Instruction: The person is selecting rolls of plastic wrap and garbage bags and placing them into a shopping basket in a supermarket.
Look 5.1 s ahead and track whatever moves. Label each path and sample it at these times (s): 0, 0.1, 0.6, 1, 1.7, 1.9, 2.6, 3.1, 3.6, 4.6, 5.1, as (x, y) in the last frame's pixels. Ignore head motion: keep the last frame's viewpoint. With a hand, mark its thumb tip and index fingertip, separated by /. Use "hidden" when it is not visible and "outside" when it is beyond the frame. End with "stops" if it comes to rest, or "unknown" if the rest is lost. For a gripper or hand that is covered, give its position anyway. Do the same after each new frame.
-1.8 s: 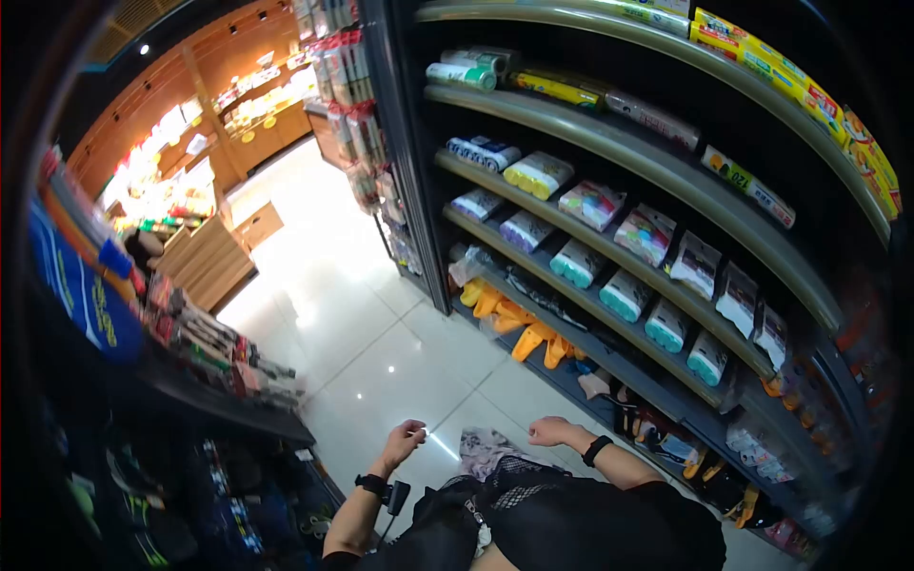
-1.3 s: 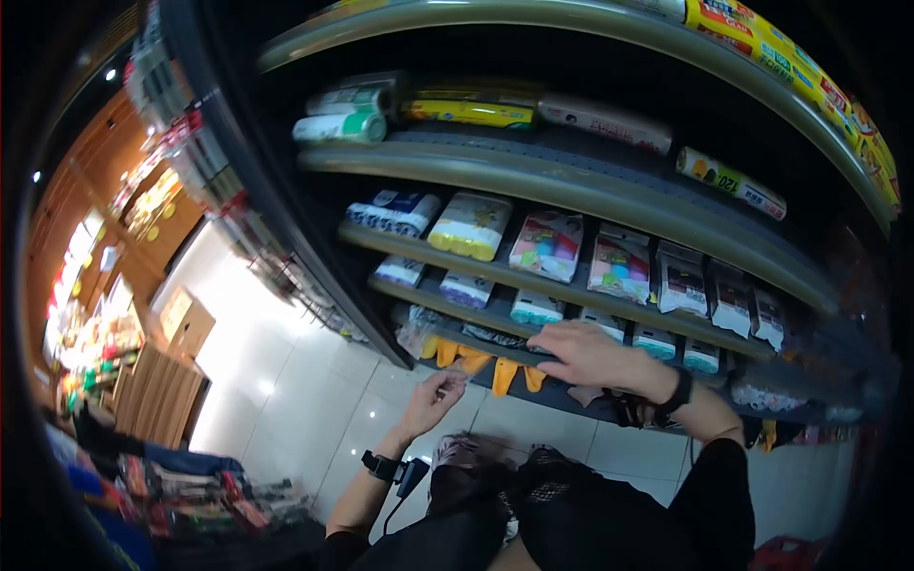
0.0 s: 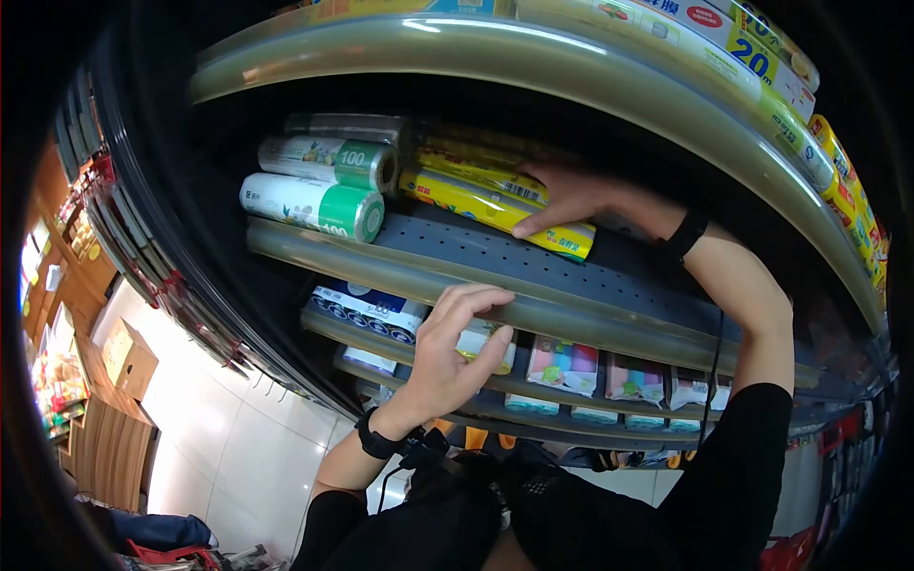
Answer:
pair of yellow plastic wrap rolls: (493, 201) (497, 201) (512, 215) (507, 345) (698, 508) (714, 526) (791, 498) (812, 494) (830, 484) hidden hidden
left hand: (503, 330)/(505, 295) (503, 323)/(503, 289) (517, 331)/(524, 278) (546, 417)/(575, 372) (705, 542)/(710, 518) (719, 550)/(719, 532) (803, 501)/(797, 500) (823, 496)/(818, 495) (837, 486)/(834, 486) unknown
right hand: (522, 234)/(521, 169) (526, 245)/(523, 173) (552, 270)/(548, 183) (586, 413)/(604, 305) (712, 555)/(734, 522) (735, 566)/(743, 542) (802, 517)/(802, 511) (819, 509)/(818, 507) (837, 495)/(835, 493) unknown

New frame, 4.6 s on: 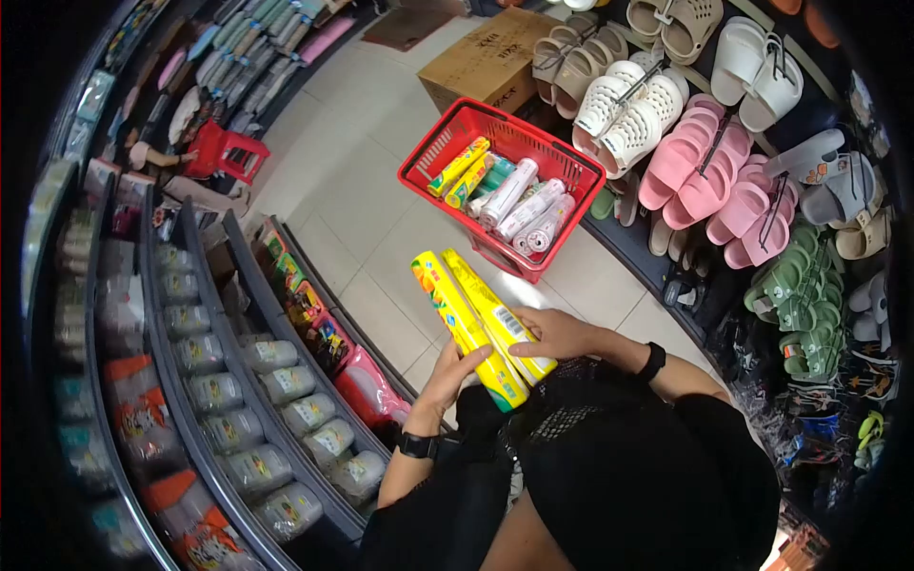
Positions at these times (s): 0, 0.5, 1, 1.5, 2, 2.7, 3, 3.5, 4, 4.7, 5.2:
pair of yellow plastic wrap rolls: (481, 327) (484, 198) (482, 145) (490, 144) (490, 144) hidden hidden hidden hidden hidden hidden
left hand: (487, 345)/(487, 325) (481, 171)/(488, 181) (472, 157)/(467, 143) (459, 168)/(459, 151) (557, 167)/(563, 146) (700, 346)/(703, 339) (755, 415)/(753, 411) (760, 510)/(760, 506) (765, 533)/(765, 528) unknown
right hand: (512, 349)/(502, 318) (487, 199)/(489, 203) (471, 159)/(489, 159) (534, 194)/(538, 197) (619, 378)/(619, 378) (684, 496)/(680, 490) (708, 529)/(704, 526) outside/(694, 570) outside unknown

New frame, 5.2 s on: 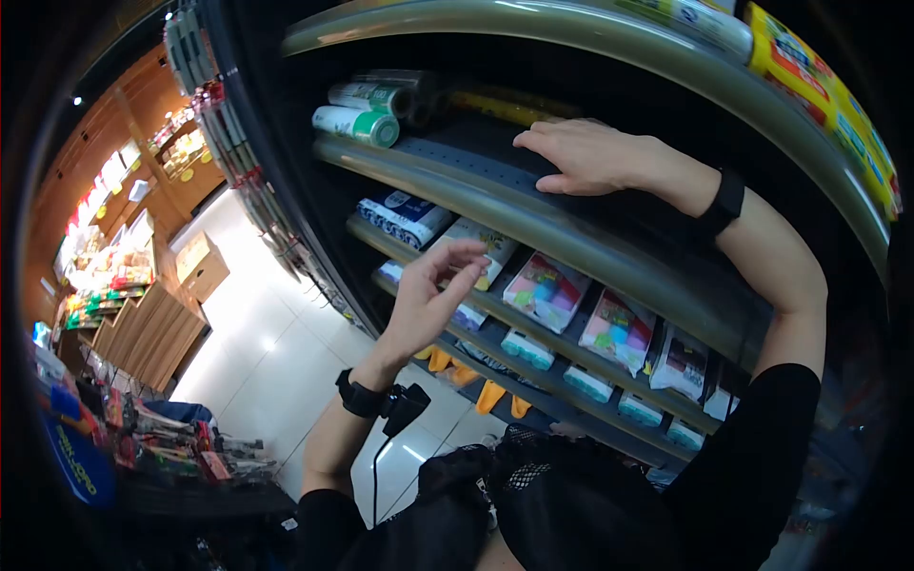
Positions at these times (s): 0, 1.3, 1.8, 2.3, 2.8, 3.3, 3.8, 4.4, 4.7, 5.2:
yellow plastic wrap roll: (497, 108) (465, 74) (377, 184) (353, 212) (402, 228) (525, 307) (649, 548) outside outside hidden
yellow plastic wrap roll: hidden hidden (424, 73) (481, 99) (444, 76) (592, 317) (662, 562) outside outside hidden
left hand: (474, 268)/(481, 245) (438, 146)/(440, 117) (395, 161)/(391, 129) (370, 203)/(371, 161) (411, 238)/(430, 205) (513, 358)/(549, 316) outside outside unknown
right hand: (549, 181)/(527, 142) (483, 98)/(496, 75) (436, 100)/(449, 83) (511, 117)/(524, 99) (460, 114)/(488, 92) (553, 382)/(590, 358) outside outside outside unknown

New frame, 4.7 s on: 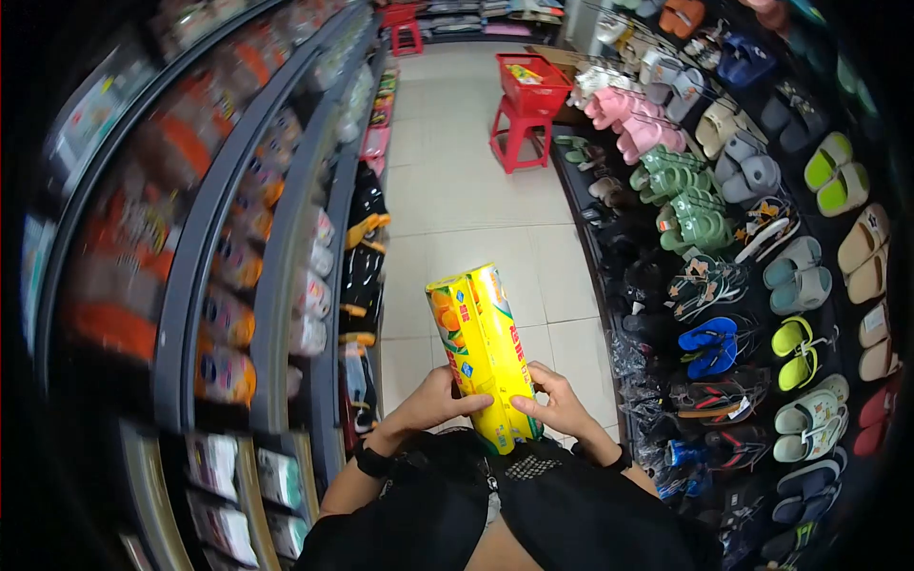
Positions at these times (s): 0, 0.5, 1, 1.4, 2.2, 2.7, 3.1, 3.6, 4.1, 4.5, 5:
yellow plastic wrap roll: (468, 363) (522, 169) (516, 89) (505, 53) (529, 30) (535, 35) (539, 43) (546, 53) (555, 59) (555, 59) hidden
yellow plastic wrap roll: (504, 350) (541, 182) (525, 113) (517, 76) (530, 56) (534, 58) (536, 63) (552, 67) (552, 67) (552, 67) hidden
left hand: (490, 399)/(491, 375) (551, 169)/(548, 174) (531, 80)/(530, 87) (513, 42)/(514, 50) (535, 23)/(535, 31) (542, 29)/(541, 37) (546, 35)/(543, 43) (532, 50)/(535, 50) (534, 64)/(540, 61) (538, 78)/(540, 79) (605, 137)/(606, 136)
right hand: (515, 399)/(512, 375) (569, 177)/(562, 174) (544, 92)/(542, 97) (523, 52)/(523, 56) (539, 30)/(539, 40) (541, 31)/(540, 42) (540, 35)/(540, 43) (539, 42)/(541, 47) (530, 124)/(524, 126) (489, 142)/(484, 145) (540, 170)/(536, 174)

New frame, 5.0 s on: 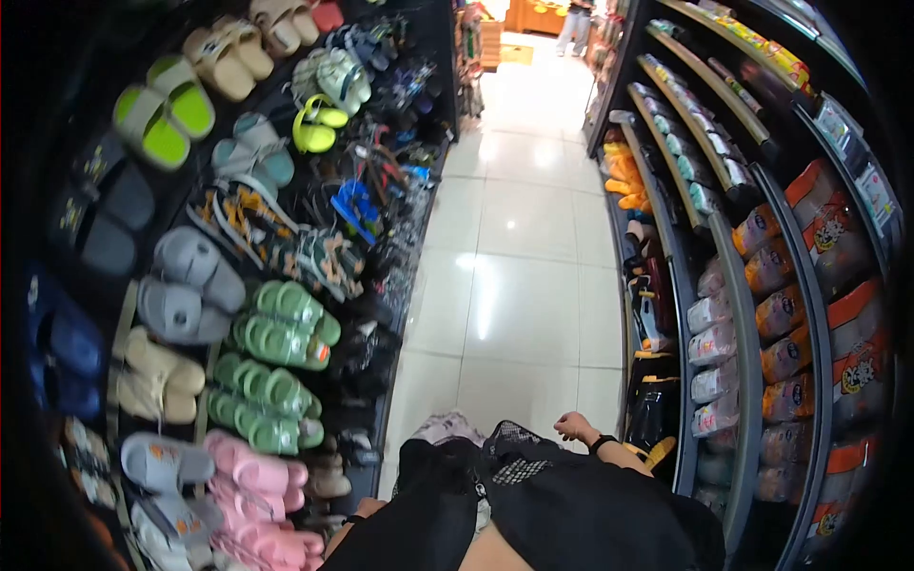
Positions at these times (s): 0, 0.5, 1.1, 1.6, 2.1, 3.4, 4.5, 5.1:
white and green plastic bag roll: hidden hidden hidden hidden (688, 22) (688, 22) (689, 21) (667, 31)
left hand: (386, 498)/(380, 503) (429, 275)/(428, 278) (466, 187)/(461, 192) (510, 107)/(506, 112) (597, 47)/(598, 51) (657, 8)/(661, 8) (643, 9)/(650, 11) (647, 16)/(657, 20)
right hand: (556, 423)/(556, 424) (555, 355)/(560, 362) (565, 149)/(565, 154) (596, 66)/(597, 70) (642, 24)/(644, 23) (668, 7)/(676, 10) (675, 10)/(686, 10) (653, 19)/(666, 24)

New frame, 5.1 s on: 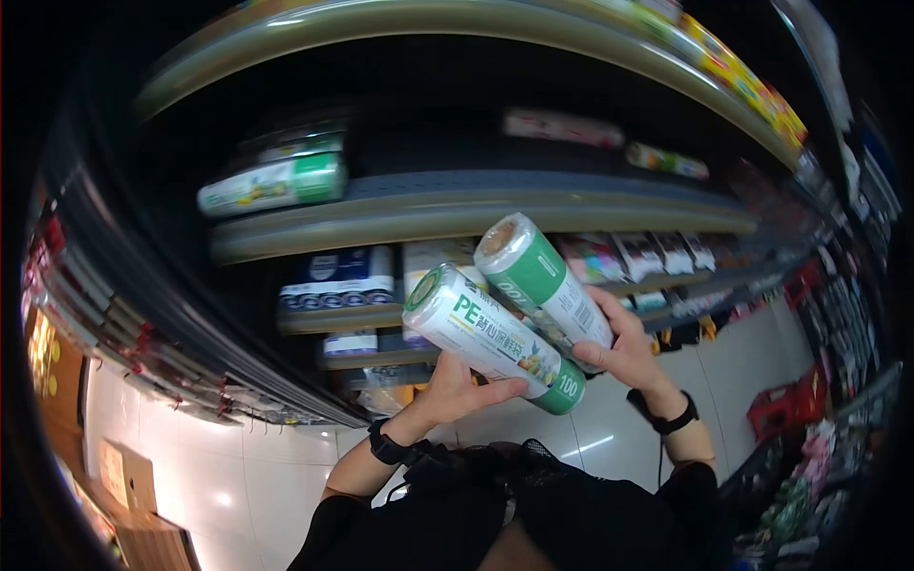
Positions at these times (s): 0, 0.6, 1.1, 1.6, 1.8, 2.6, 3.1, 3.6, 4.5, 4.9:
white and green plastic bag roll: (493, 338) (735, 414) (782, 364) (802, 360) (816, 358) (836, 346) (839, 346) (842, 346) (830, 373) (830, 373)
white and green plastic bag roll: (546, 290) (726, 415) (768, 390) (785, 386) (801, 381) (825, 367) (827, 362) (831, 360) (831, 379) (831, 379)
left hand: (524, 381)/(512, 318) (736, 435)/(737, 408) (788, 369)/(784, 370) (807, 360)/(802, 366) (821, 359)/(815, 364) (840, 343)/(837, 349) (843, 344)/(839, 349) (845, 344)/(842, 348) (832, 366)/(828, 368) (832, 375)/(831, 376)
right hand: (575, 349)/(578, 287) (750, 434)/(749, 416) (786, 387)/(786, 385) (804, 376)/(801, 378) (819, 373)/(816, 374) (839, 355)/(838, 357) (842, 353)/(840, 357) (845, 351)/(843, 356) (837, 366)/(836, 369) (823, 387)/(821, 387)

